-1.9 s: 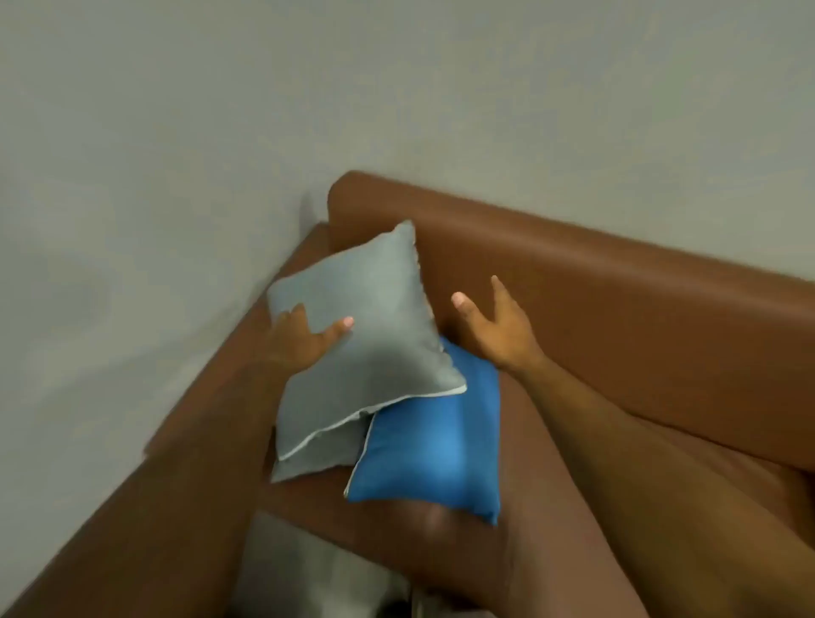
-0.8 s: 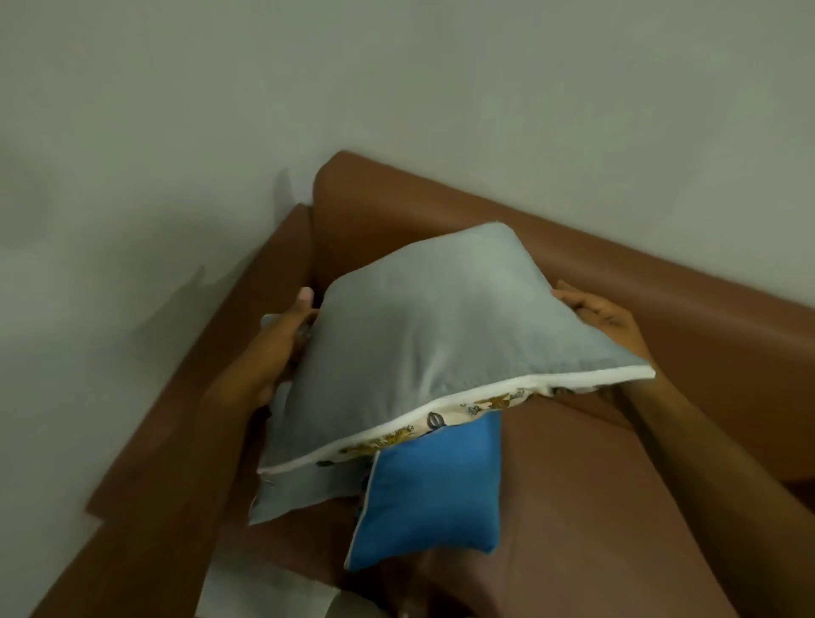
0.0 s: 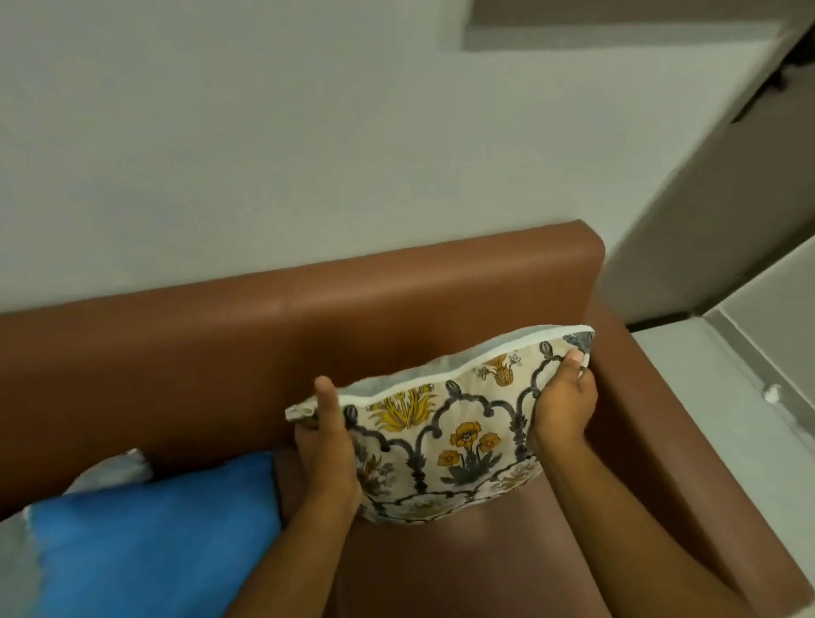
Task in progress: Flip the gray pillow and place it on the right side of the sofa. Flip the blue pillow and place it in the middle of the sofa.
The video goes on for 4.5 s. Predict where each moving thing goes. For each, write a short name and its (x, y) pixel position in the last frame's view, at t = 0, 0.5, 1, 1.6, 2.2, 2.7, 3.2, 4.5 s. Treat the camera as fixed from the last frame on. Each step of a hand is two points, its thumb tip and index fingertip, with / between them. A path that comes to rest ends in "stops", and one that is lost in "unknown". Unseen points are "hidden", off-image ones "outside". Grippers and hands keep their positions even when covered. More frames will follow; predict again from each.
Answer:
gray pillow with cream floral side: (446, 431) (503, 384) (495, 392) (483, 393) (531, 388) stops
blue pillow with fan-patterned side: (153, 542) (153, 542) (153, 542) (153, 542) (153, 542) (203, 581) (215, 570) (337, 414)
left hand: (317, 373)/(342, 392) (457, 306)/(433, 329) (502, 344)/(425, 325) (536, 393)/(515, 337) (353, 456)/(308, 408) outside/(51, 601) (103, 579)/(82, 559) (312, 416)/(280, 366)
right hand: (575, 350)/(548, 362) (619, 304)/(621, 307) (618, 303)/(625, 296) (553, 342)/(553, 311) (442, 417)/(459, 380) (229, 563)/(253, 542) (288, 530)/(282, 543) (364, 382)/(375, 349)

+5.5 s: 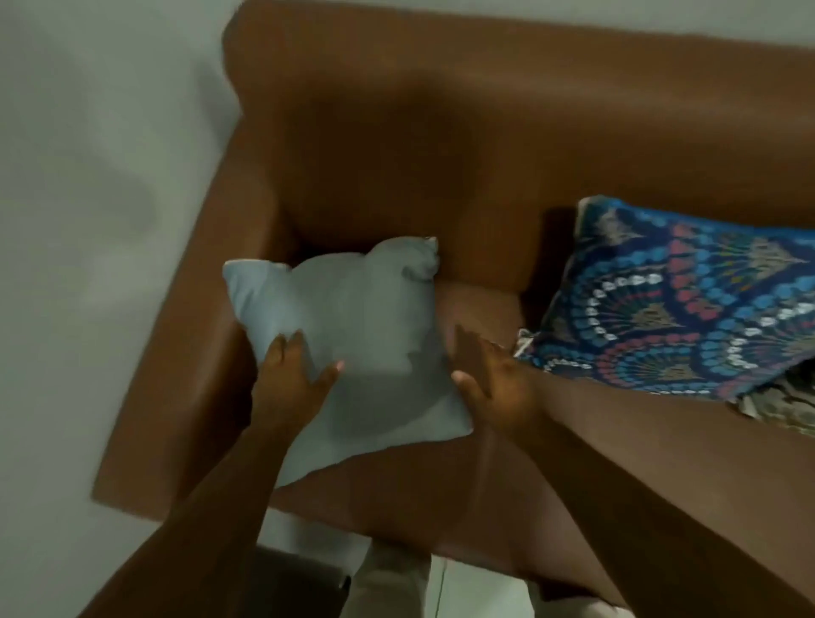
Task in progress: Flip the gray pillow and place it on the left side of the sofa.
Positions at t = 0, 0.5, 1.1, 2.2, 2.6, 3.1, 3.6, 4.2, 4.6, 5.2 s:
gray pillow with cream floral side: (357, 350) (349, 346) (351, 308) (404, 251) (409, 248) (308, 188) (306, 215) (315, 222) (292, 216) (295, 222)
left hand: (341, 363)/(295, 335) (288, 373)/(281, 372) (201, 224)/(245, 253) (352, 230)/(321, 149) (396, 256)/(385, 149) (274, 229)/(234, 176) (270, 239)/(227, 203) (239, 247)/(194, 218) (260, 250)/(208, 234) (256, 254)/(202, 222)
right hand: (457, 371)/(478, 334) (412, 368)/(441, 371) (481, 245)/(477, 280) (468, 209)/(504, 176) (480, 244)/(519, 228) (341, 132)/(385, 148) (351, 149)/(385, 161) (398, 187)/(434, 164) (288, 167)/(346, 146) (310, 193)/(348, 136)

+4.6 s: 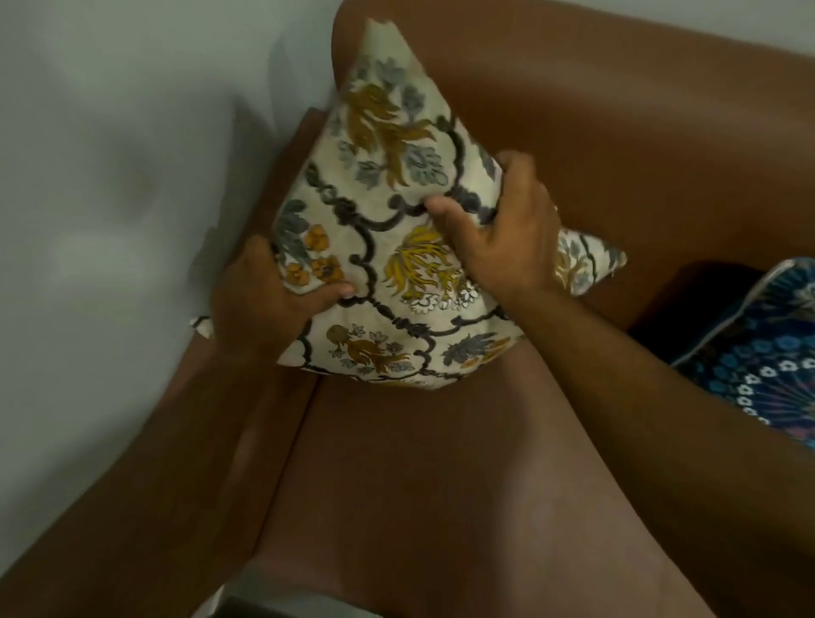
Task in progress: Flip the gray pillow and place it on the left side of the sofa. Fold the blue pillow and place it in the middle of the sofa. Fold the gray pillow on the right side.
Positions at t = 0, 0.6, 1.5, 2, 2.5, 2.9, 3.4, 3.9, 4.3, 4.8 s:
blue pillow with fan-patterned side: (758, 357) (758, 357) outside outside (796, 334) (809, 342) (786, 348) stops
gray pillow with cream floral side: (392, 242) (396, 250) (490, 297) (490, 297) (490, 297) (490, 297) (490, 297) (490, 297) (490, 297) hidden
left hand: (355, 283)/(279, 253) (354, 289)/(277, 239) outside outside (804, 376)/(685, 307) outside/(715, 268) outside outside outside outside
right hand: (435, 185)/(487, 165) (451, 222)/(495, 153) outside outside outside outside outside outside outside outside

